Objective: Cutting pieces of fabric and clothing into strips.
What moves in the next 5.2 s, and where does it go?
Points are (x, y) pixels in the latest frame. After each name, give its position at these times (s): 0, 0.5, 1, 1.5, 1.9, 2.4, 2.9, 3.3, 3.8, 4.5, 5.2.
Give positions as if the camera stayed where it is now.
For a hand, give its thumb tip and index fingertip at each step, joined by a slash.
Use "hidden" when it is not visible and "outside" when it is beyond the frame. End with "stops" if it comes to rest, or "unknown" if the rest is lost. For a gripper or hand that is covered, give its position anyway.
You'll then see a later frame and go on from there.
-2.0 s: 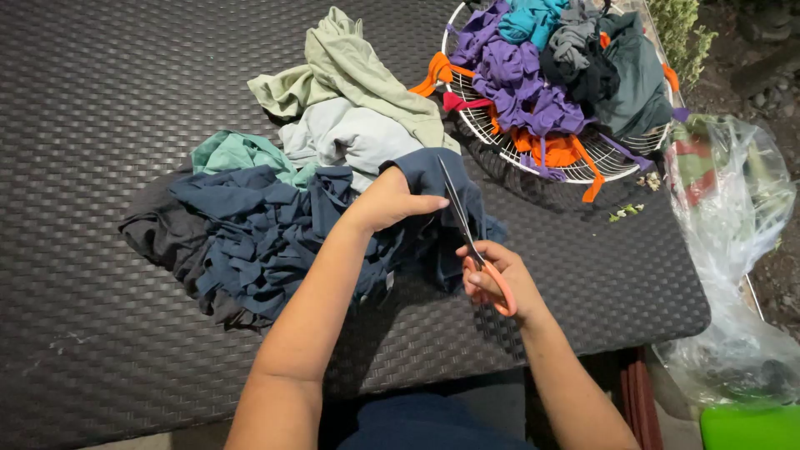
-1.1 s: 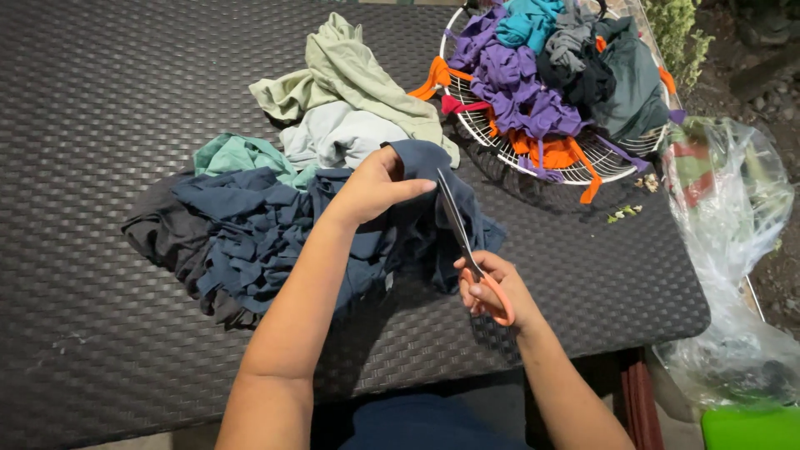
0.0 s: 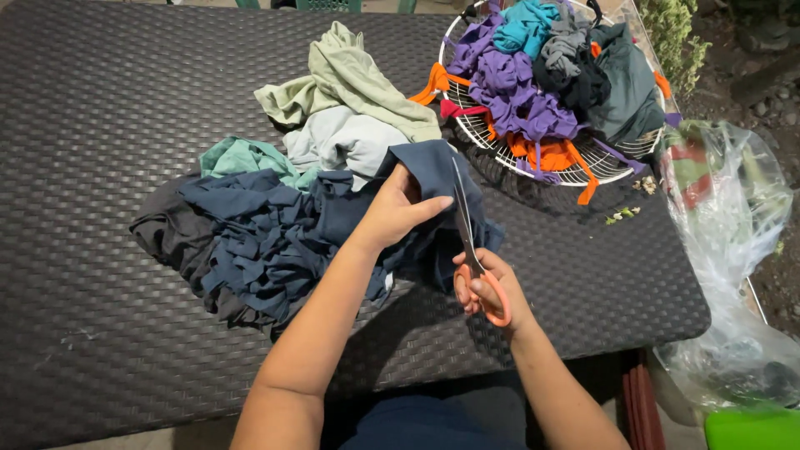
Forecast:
navy blue garment: (436, 194) (434, 201) (434, 207) (433, 216) (437, 217) (438, 217) (437, 210) (435, 216) (439, 214) (434, 207) (436, 225)
left hand: (447, 203)/(441, 154) (440, 214)/(435, 159) (441, 224)/(437, 169) (427, 195)/(429, 180) (432, 211)/(434, 176) (436, 213)/(439, 173) (441, 217)/(441, 176) (417, 185)/(421, 168) (432, 207)/(433, 170) (433, 225)/(430, 171) (429, 209)/(432, 198)

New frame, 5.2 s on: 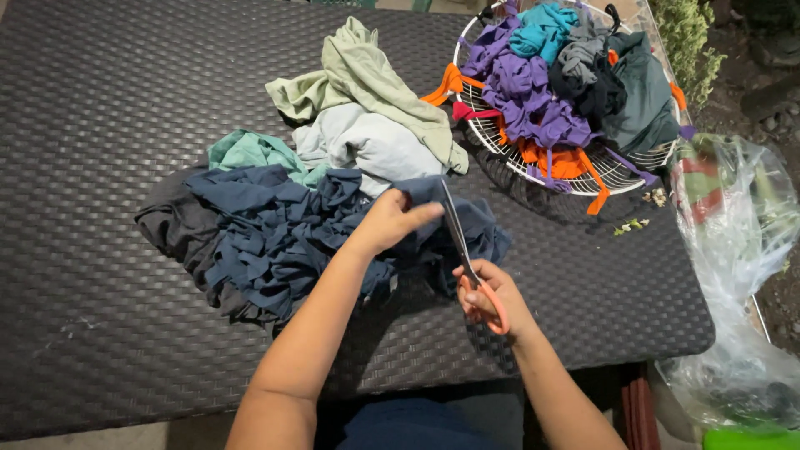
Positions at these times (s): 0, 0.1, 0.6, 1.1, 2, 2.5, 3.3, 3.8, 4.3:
left hand: (438, 212)/(441, 200) (425, 191)/(435, 189) (443, 228)/(447, 185) (442, 229)/(446, 185) (429, 189)/(422, 184) (432, 203)/(410, 152) (434, 216)/(413, 167) (437, 220)/(424, 185) (439, 222)/(424, 208)

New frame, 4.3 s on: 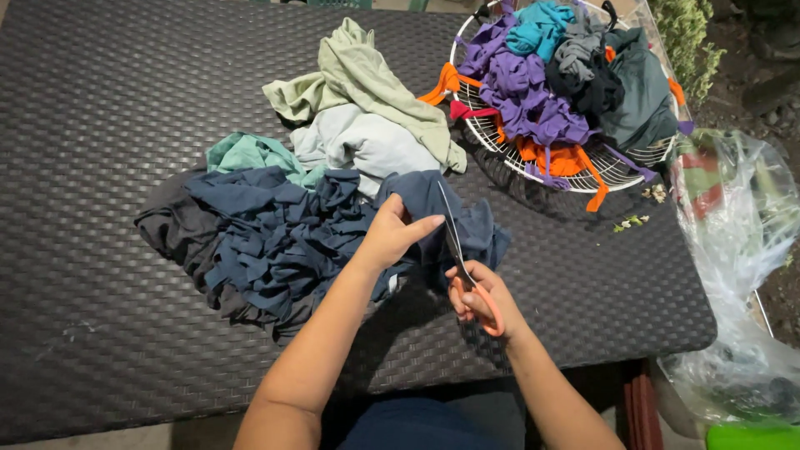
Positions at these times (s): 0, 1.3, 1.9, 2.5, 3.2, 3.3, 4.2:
left hand: (438, 222)/(423, 208) (439, 241)/(439, 208) (426, 211)/(417, 184) (433, 227)/(423, 192) (442, 247)/(434, 203) (442, 249)/(435, 205) (427, 215)/(419, 175)

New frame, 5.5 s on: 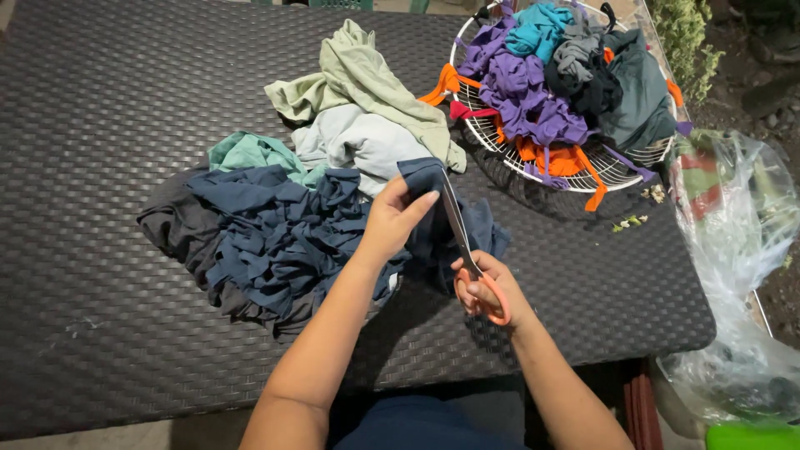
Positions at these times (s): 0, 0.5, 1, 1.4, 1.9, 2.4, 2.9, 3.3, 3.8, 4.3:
orange-handled scissors: (469, 259) (468, 254) (458, 252) (456, 259) (448, 262) (449, 265) (452, 259) (455, 246) (457, 242) (478, 237)
navy blue garment: (439, 225) (440, 229) (439, 231) (442, 229) (444, 227) (445, 226) (446, 230) (457, 231) (453, 231) (439, 238)
left hand: (434, 198)/(434, 175) (435, 215)/(428, 174) (432, 227)/(411, 168) (425, 183)/(424, 182) (397, 186)/(405, 188) (393, 188)/(402, 179) (413, 197)/(425, 207) (425, 206)/(432, 211) (421, 212)/(420, 224) (404, 207)/(417, 213)
right hand: (470, 285)/(457, 269) (476, 281)/(455, 264) (475, 279)/(444, 265) (461, 287)/(444, 268) (460, 290)/(432, 271) (451, 291)/(435, 273) (457, 289)/(438, 268) (471, 267)/(436, 256) (459, 252)/(440, 253) (469, 254)/(463, 242)

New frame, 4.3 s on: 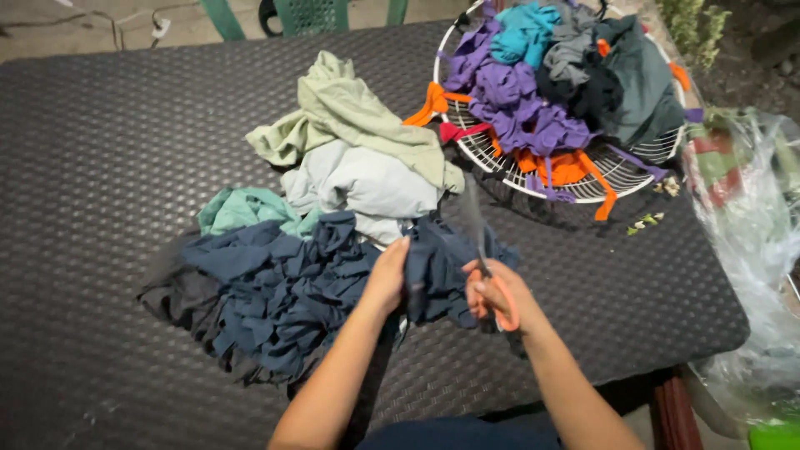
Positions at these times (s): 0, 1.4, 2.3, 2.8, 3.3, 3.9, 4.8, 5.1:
orange-handled scissors: (484, 266) (585, 175) (542, 185) (531, 217) (560, 217) (544, 241) (529, 228) (533, 225)
navy blue garment: (444, 267) (482, 212) (447, 187) (443, 234) (437, 237) (432, 259) (436, 254) (444, 240)
left hand: (405, 240)/(419, 244) (386, 154)/(431, 156) (400, 151)/(438, 141) (454, 215)/(469, 194) (425, 210)/(448, 207) (410, 264)/(449, 257) (446, 261)/(461, 253) (437, 224)/(447, 236)
right hand: (476, 286)/(468, 272) (552, 197)/(560, 170) (515, 215)/(528, 187) (522, 235)/(517, 216) (533, 227)/(550, 210) (527, 261)/(536, 245) (501, 256)/(507, 227) (505, 251)/(517, 223)

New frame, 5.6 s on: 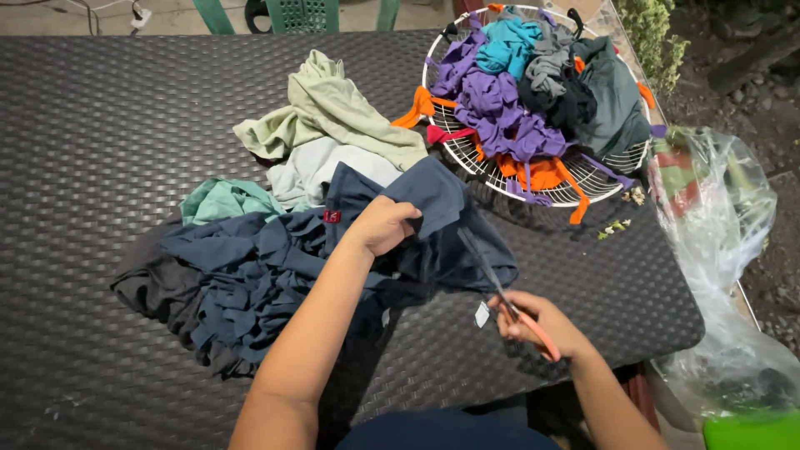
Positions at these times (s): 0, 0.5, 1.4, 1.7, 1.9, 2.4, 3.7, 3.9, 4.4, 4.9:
orange-handled scissors: (502, 296) (482, 290) (485, 290) (486, 289) (488, 295) (488, 297) (487, 302) stops
left hand: (418, 212)/(431, 199) (432, 238)/(442, 184) (452, 258)/(452, 194) (451, 257)/(448, 190) (444, 241)/(448, 200) (453, 255)/(450, 195) (457, 252)/(465, 215) (449, 258)/(461, 222) (450, 272)/(458, 220) (451, 272)/(460, 226)
right hand: (508, 335)/(490, 307) (486, 322)/(471, 303) (489, 320)/(469, 301) (489, 318)/(474, 302) (491, 323)/(476, 308) (492, 327)/(478, 311) (490, 328)/(475, 314) (488, 331)/(473, 317) (482, 329)/(466, 316) (482, 329)/(469, 315)

